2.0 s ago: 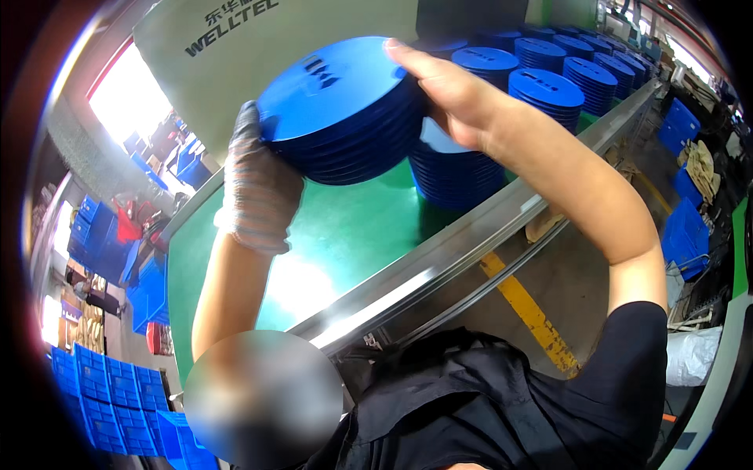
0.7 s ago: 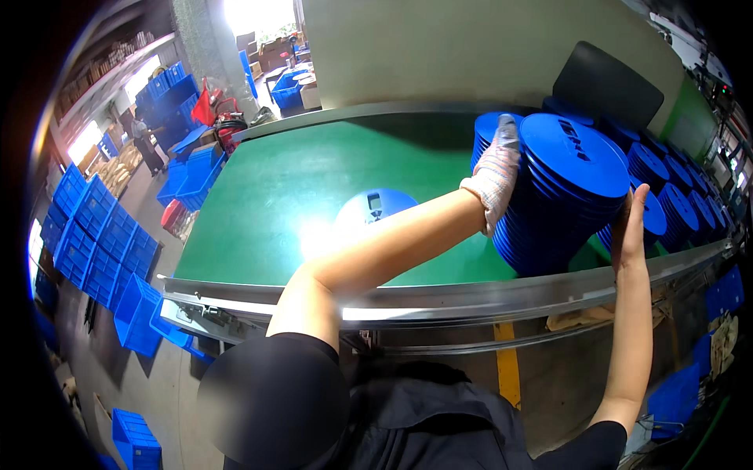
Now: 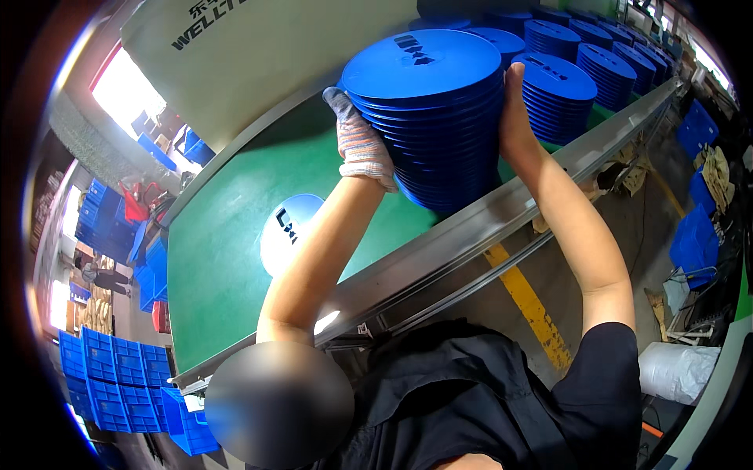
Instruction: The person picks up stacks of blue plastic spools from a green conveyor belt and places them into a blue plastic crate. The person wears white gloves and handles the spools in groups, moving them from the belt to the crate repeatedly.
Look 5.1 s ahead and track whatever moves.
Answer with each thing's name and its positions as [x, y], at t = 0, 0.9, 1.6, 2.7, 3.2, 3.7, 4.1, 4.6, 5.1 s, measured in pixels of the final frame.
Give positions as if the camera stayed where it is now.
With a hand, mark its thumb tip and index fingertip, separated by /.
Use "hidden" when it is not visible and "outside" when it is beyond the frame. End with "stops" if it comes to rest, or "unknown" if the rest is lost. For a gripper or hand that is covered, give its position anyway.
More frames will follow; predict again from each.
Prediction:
stack of blue plastic spools: [424, 94] [418, 96] [338, 67] [297, 441] [312, 447] [294, 426] [288, 355] [282, 322] [277, 325]
stack of blue plastic spools: [445, 174] [449, 170] [349, 193] outside [307, 432] [286, 396] [275, 373] [273, 345] hidden
left hand: [323, 88]/[369, 87] [358, 120]/[386, 111] [242, 110]/[301, 105] outside/[294, 462] outside/[301, 466] [273, 448]/[274, 435] [274, 383]/[277, 376] [285, 367]/[290, 363] [315, 438]/[319, 437]
right hand: [522, 67]/[464, 66] [515, 87]/[485, 106] [450, 46]/[396, 75] outside/[330, 440] [332, 451]/[329, 434] [289, 412]/[290, 411] [279, 344]/[283, 343] [277, 321]/[282, 319] [328, 431]/[334, 428]

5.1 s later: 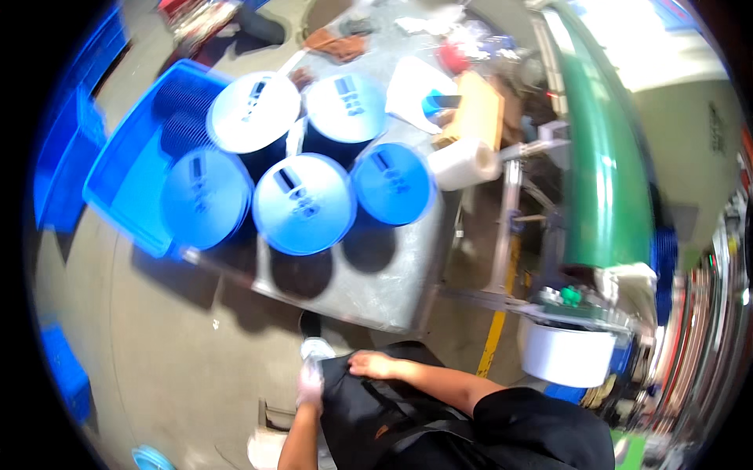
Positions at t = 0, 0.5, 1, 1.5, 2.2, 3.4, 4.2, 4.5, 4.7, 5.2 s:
single blue plastic spool: [649, 265] [649, 265] [649, 265] [646, 262] [674, 240] [695, 297] [688, 296] [698, 317] [696, 307] [677, 271]
stack of blue plastic spools: [669, 253] [669, 253] [669, 253] [669, 253] [669, 253] [684, 301] [679, 302] [681, 300] [681, 300] [662, 283]
stack of blue plastic spools: [668, 308] [668, 308] [668, 308] [668, 308] [668, 308] [668, 308] [668, 308] [668, 308] [668, 308] [651, 301]
left hand: [317, 364]/[310, 358] [350, 374]/[341, 364] [648, 374]/[644, 356] [633, 275]/[648, 240] [674, 227]/[675, 203] [686, 280]/[687, 277] [700, 280]/[691, 273] [696, 282]/[689, 273] [689, 270]/[684, 267] [655, 267]/[657, 271]
right hand: [357, 366]/[354, 361] [483, 373]/[475, 362] [643, 358]/[643, 346] [651, 279]/[648, 257] [689, 256]/[681, 248] [699, 315]/[693, 302] [691, 311]/[689, 309] [707, 328]/[709, 325] [691, 319]/[695, 314] [669, 307]/[660, 299]

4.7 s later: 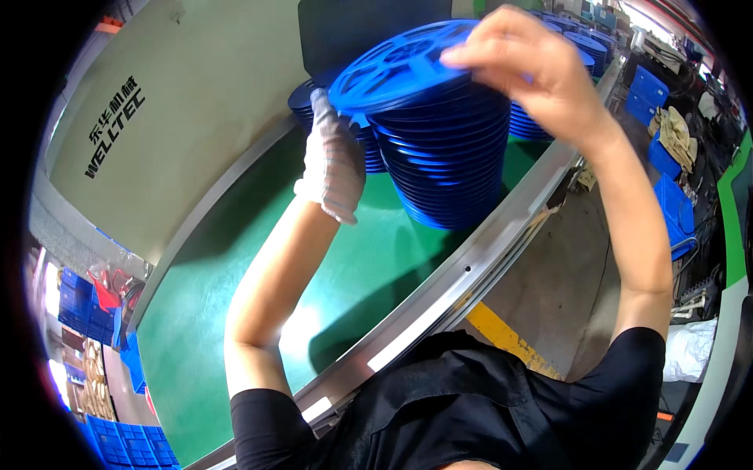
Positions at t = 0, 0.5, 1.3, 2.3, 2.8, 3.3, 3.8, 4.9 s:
single blue plastic spool: [406, 67] [391, 87] [231, 100] hidden outside outside outside outside
stack of blue plastic spools: [438, 123] [425, 137] [334, 132] outside outside outside outside [261, 465]
stack of blue plastic spools: [449, 190] [444, 194] [382, 204] outside hidden hidden hidden hidden
left hand: [325, 94]/[350, 88] [353, 186]/[376, 165] [237, 177]/[272, 154] outside outside outside outside outside
right hand: [485, 76]/[454, 59] [504, 105]/[483, 125] [419, 73]/[360, 112] outside outside outside outside [275, 462]/[277, 463]

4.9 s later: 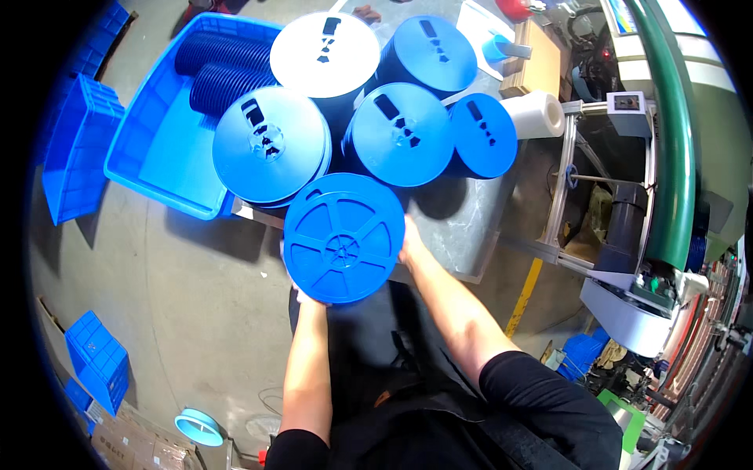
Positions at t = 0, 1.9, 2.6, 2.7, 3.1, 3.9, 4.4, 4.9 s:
single blue plastic spool: [341, 247] outside outside outside hidden hidden hidden hidden
stack of blue plastic spools: [351, 194] [382, 249] [382, 249] [382, 249] [382, 249] [382, 249] hidden hidden
right hand: [395, 214]/[384, 215] [490, 317]/[487, 312] [503, 331]/[499, 328] [505, 337]/[501, 334] [512, 378]/[510, 379] [537, 369]/[535, 369] [613, 313]/[613, 312] [692, 308]/[695, 302]

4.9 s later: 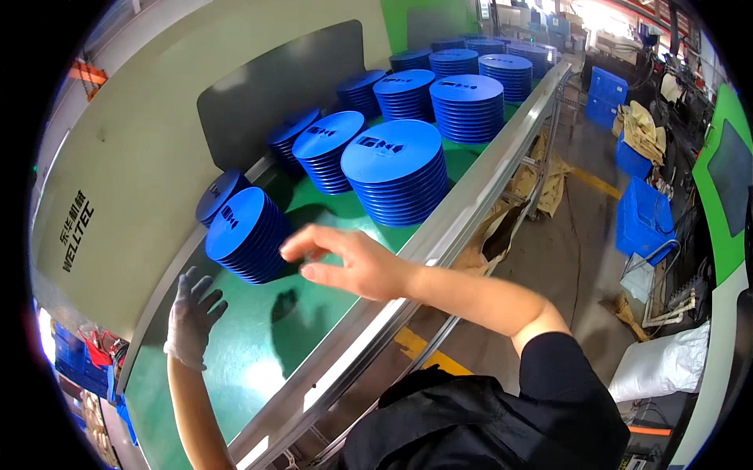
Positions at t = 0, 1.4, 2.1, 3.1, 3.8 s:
stack of blue plastic spools: [248, 235] [221, 192] [209, 175] hidden hidden
stack of blue plastic spools: [219, 197] [219, 197] [235, 215] [148, 459] outside
left hand: [181, 280]/[196, 269] [161, 177]/[187, 165] [189, 206]/[206, 202] unknown
right hand: [307, 277]/[292, 258] [218, 122]/[207, 149] [244, 157]/[239, 172] [80, 368]/[110, 402] outside

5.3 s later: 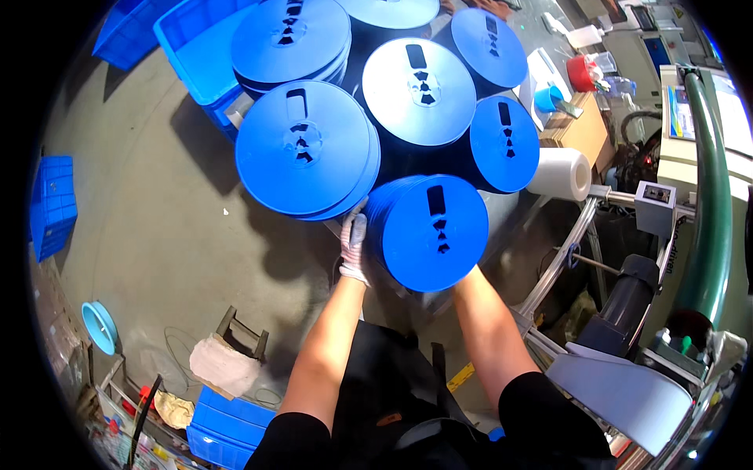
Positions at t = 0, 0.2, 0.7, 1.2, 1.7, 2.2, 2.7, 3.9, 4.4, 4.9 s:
stack of blue plastic spools: [431, 233] [426, 206] [438, 234] [450, 263] hidden hidden hidden hidden hidden hidden
left hand: [359, 219]/[364, 200] [365, 217]/[364, 200] [316, 302]/[313, 299] [429, 367]/[422, 358] [460, 386]/[454, 379] [551, 406]/[552, 397] [549, 409]/[549, 402] [640, 422]/[640, 416] stops
right hand: [446, 209]/[437, 202] [447, 195]/[438, 188] [433, 373]/[431, 363] [393, 452]/[389, 450] [417, 438]/[414, 435] [468, 444]/[464, 442] [479, 447]/[477, 445] [630, 433]/[631, 425] [630, 422]/[632, 419] [630, 422]/[632, 419]

